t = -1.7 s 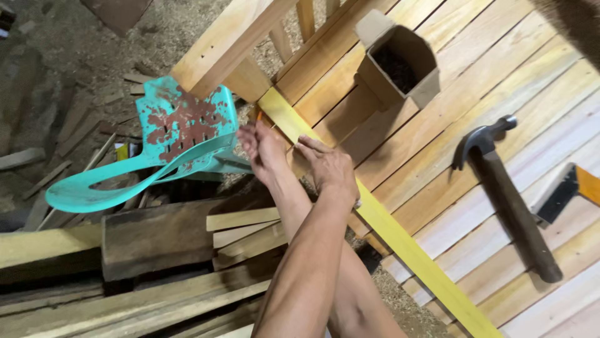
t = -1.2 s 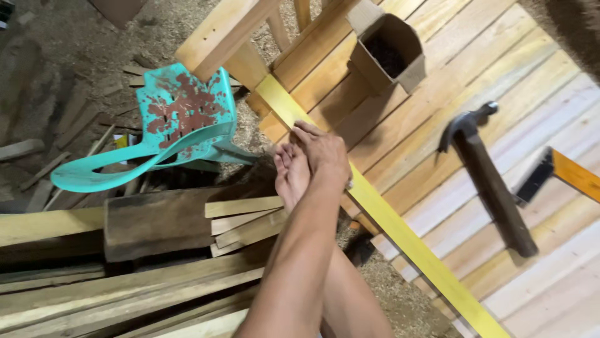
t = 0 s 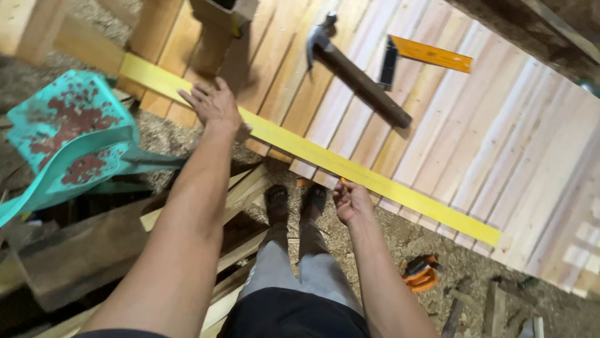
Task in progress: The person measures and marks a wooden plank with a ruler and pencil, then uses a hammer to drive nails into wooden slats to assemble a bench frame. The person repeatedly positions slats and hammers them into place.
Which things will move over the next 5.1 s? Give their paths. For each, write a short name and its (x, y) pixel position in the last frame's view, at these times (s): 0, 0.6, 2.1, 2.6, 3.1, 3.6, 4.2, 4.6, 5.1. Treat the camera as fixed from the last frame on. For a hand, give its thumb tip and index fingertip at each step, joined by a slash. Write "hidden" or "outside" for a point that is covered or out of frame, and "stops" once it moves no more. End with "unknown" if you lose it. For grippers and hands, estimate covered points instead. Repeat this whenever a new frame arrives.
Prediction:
long yellow ruler: (305, 150) (305, 150) (337, 132) (337, 137) (338, 130) stops
orange pencil: (343, 182) (338, 183) (412, 139) (383, 94) (398, 98) (393, 107) (403, 98) stops
claw hammer: (354, 77) (354, 77) (354, 77) (339, 71) (330, 72) (327, 66) stops
orange try square with black handle: (412, 54) (412, 54) (412, 54) (412, 54) (412, 54) (408, 60) (400, 20) (406, 43) (403, 47)
left hand: (247, 131)/(213, 77) (255, 165)/(304, 153) (324, 136)/(341, 116) (345, 114)/(349, 81) (336, 106)/(347, 93) (383, 84)/(364, 72) (372, 62)/(350, 58) (377, 79)/(355, 66) (372, 68)/(361, 54)
right hand: (346, 176)/(342, 175) (338, 178)/(335, 179) (387, 163)/(396, 150) (361, 124)/(371, 109) (384, 116)/(386, 114) (386, 129)/(399, 113) (384, 144)/(398, 132) (388, 139)/(399, 134) (383, 131)/(392, 123)

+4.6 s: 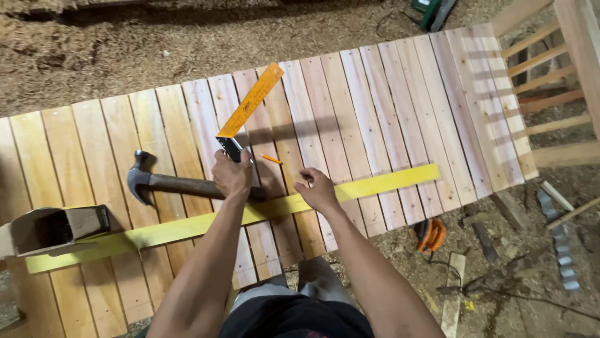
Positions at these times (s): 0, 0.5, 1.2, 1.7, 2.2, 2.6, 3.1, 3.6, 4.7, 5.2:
claw hammer: (192, 186) (192, 186) (236, 159) (388, 162) (493, 215) (530, 220) (508, 223) (507, 216) (514, 212) (507, 217)
orange try square with black handle: (240, 117) (238, 125) (273, 111) stops
left hand: (246, 152)/(223, 153) (233, 151)/(217, 146) (226, 170)/(218, 158) (364, 160)/(367, 146) (467, 180)/(474, 162) (497, 174)/(504, 156) (491, 180)/(495, 158) (488, 185)/(496, 158) (493, 186)/(495, 157) (487, 185)/(491, 156)
right hand: (293, 183)/(301, 170) (285, 180)/(288, 167) (262, 189)/(266, 180) (363, 191)/(372, 186) (454, 209)/(451, 209) (498, 217)/(485, 217) (490, 220)/(473, 225) (483, 215)/(475, 221) (489, 214)/(483, 210) (485, 218)/(478, 217)

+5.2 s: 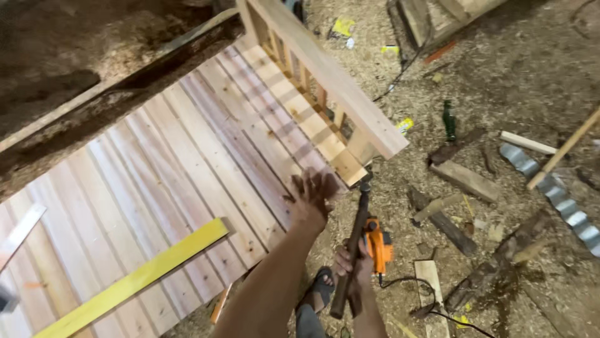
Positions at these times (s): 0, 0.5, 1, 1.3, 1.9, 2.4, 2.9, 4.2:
claw hammer: (353, 244) (353, 240) (355, 235) (360, 237) (371, 248) (364, 241) (344, 234) (334, 168)
pale wooden slat: (305, 115) (305, 115) (305, 115) (302, 109) (296, 102) (297, 97) (290, 89) (261, 54)
left hand: (333, 208)/(324, 172) (334, 208)/(327, 172) (342, 192)/(329, 173) (351, 167)/(341, 175) (356, 149)/(334, 160) (348, 132)/(342, 151) (356, 117)/(331, 131) (302, 47)/(307, 56)
right hand: (363, 240)/(349, 244) (364, 227)/(347, 233) (366, 227)/(350, 231) (371, 232)/(353, 238) (378, 241)/(367, 263) (376, 226)/(361, 252) (349, 213)/(336, 229) (332, 154)/(327, 173)

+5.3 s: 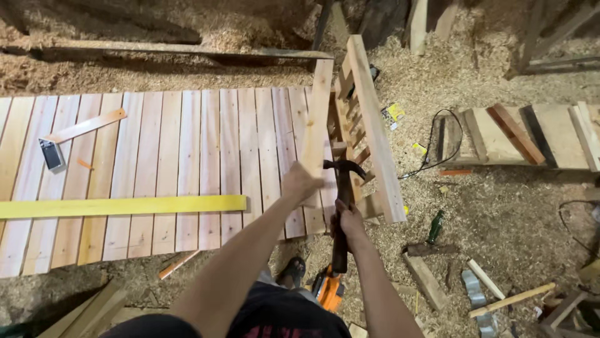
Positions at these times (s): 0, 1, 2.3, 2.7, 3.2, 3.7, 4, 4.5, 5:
claw hammer: (343, 208) (311, 205) (388, 236) (399, 234) (403, 221) (397, 223) (404, 216) (390, 232) (390, 227)
pale wooden slat: (316, 127) (282, 167) (302, 205) (299, 200) (300, 193) (292, 196) (293, 197) (292, 198) (289, 200)
left hand: (324, 184)/(302, 175) (262, 214)/(256, 187) (267, 228)/(261, 208) (262, 226)/(259, 204) (259, 220)/(262, 196) stops
right hand: (340, 204)/(338, 205) (307, 197)/(308, 206) (383, 232)/(396, 220) (400, 222)/(426, 209) (402, 216)/(432, 198) (391, 220)/(420, 197) (397, 210)/(429, 191) (388, 224)/(413, 202) (385, 221)/(411, 203)

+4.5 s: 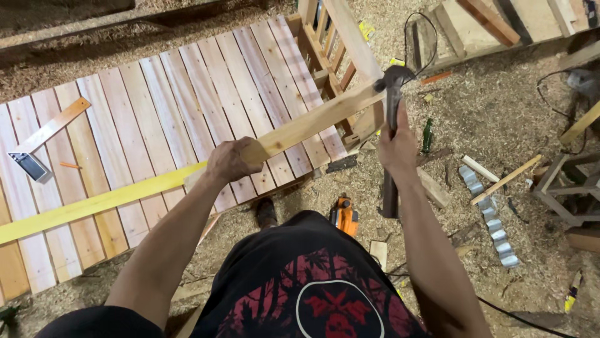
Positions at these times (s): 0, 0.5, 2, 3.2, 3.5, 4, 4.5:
claw hammer: (392, 136) (391, 133) (311, 145) (396, 137) (416, 150) (411, 137) (394, 146)
pale wooden slat: (289, 135) (286, 139) (260, 115) (264, 125) (280, 122) (276, 125) (276, 125)
left hand: (259, 169)/(253, 142) (261, 168)/(255, 143) (277, 143)/(271, 137) (300, 134)/(320, 122) (317, 125)/(323, 99) (316, 127)/(321, 107) (317, 122)/(316, 108)
right hand: (389, 129)/(408, 100) (385, 128)/(406, 103) (304, 149)/(311, 145) (381, 137)/(392, 136) (412, 137)/(411, 143) (405, 129)/(405, 126) (390, 129)/(385, 127)

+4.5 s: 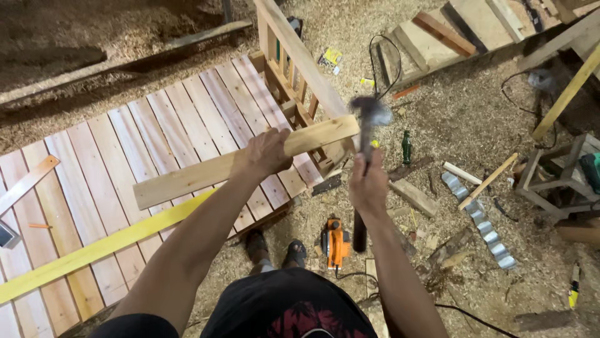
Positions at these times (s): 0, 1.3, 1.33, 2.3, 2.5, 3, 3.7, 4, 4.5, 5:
long yellow ruler: (52, 272) (52, 272) (52, 272) (52, 272) (52, 272) (52, 272) (52, 272) (28, 281) (4, 314) (32, 308)
claw hammer: (364, 169) (360, 168) (359, 169) (303, 168) (293, 166) (289, 159) (290, 155) (276, 156) (220, 193) (214, 219)
pale wooden slat: (247, 161) (246, 158) (245, 158) (230, 145) (227, 145) (224, 146) stops
left hand: (288, 152)/(286, 139) (290, 160)/(292, 127) (289, 157)/(295, 131) (259, 167)/(272, 166) (255, 176)/(264, 153) (239, 182)/(241, 155) (218, 189)/(202, 166) (197, 224)/(194, 198) (189, 260)/(196, 234) (155, 284)/(145, 255)
right hand: (357, 154)/(353, 152) (354, 152)/(353, 157) (354, 152)/(353, 157) (294, 159)/(300, 161) (285, 168)/(294, 159) (297, 173)/(293, 152) (295, 171)/(297, 147) (270, 168)/(281, 159) (220, 208)/(227, 199) (205, 227)/(212, 222)

